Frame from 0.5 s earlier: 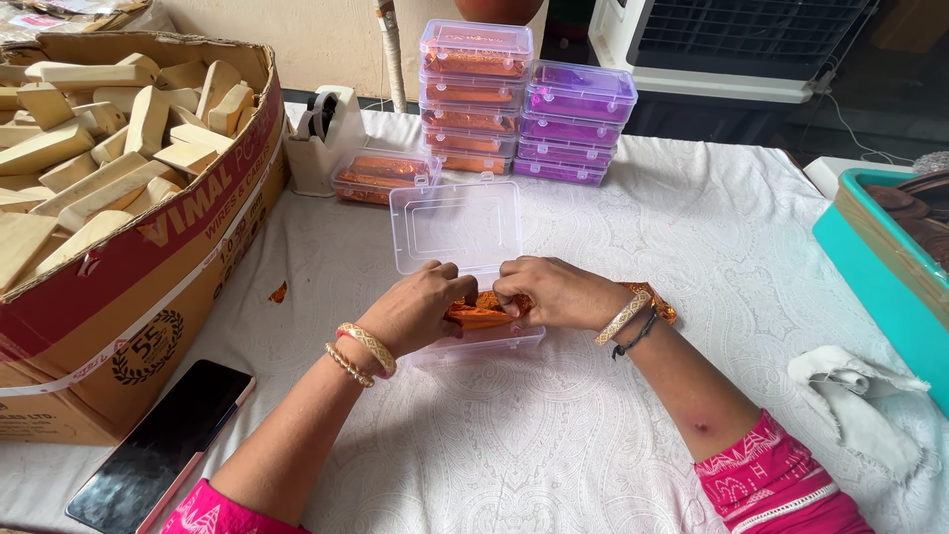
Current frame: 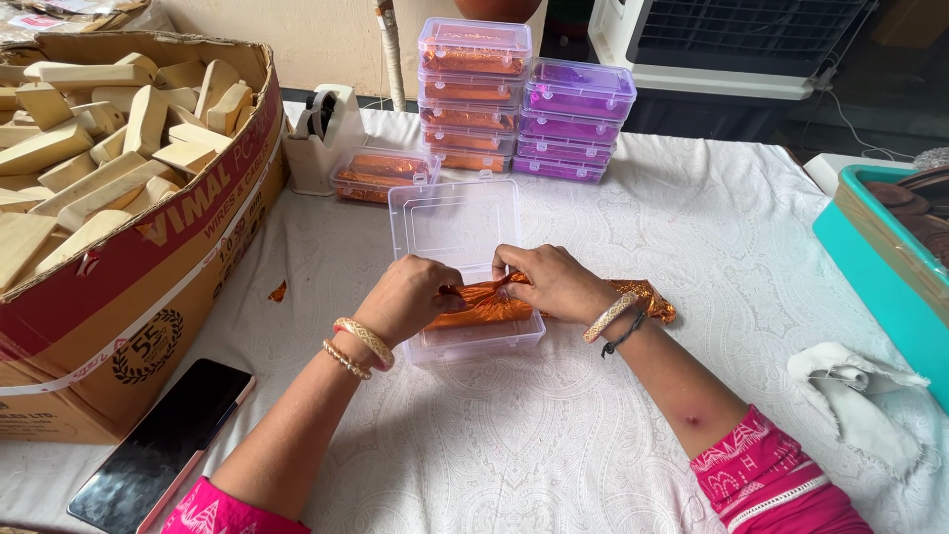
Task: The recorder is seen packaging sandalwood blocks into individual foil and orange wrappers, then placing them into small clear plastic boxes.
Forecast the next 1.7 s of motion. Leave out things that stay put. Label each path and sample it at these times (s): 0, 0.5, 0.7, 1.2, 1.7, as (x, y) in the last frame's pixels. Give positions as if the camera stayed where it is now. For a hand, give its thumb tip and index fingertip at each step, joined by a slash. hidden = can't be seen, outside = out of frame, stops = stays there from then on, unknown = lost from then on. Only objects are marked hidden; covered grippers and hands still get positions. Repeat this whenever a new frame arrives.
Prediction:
left hand: (460, 301)/(460, 293) (457, 291)/(454, 275) (456, 291)/(454, 275) (448, 283)/(455, 282) (450, 284)/(458, 269)
right hand: (498, 294)/(501, 282) (495, 287)/(502, 283) (495, 289)/(505, 286) (498, 283)/(496, 282) (496, 283)/(484, 273)

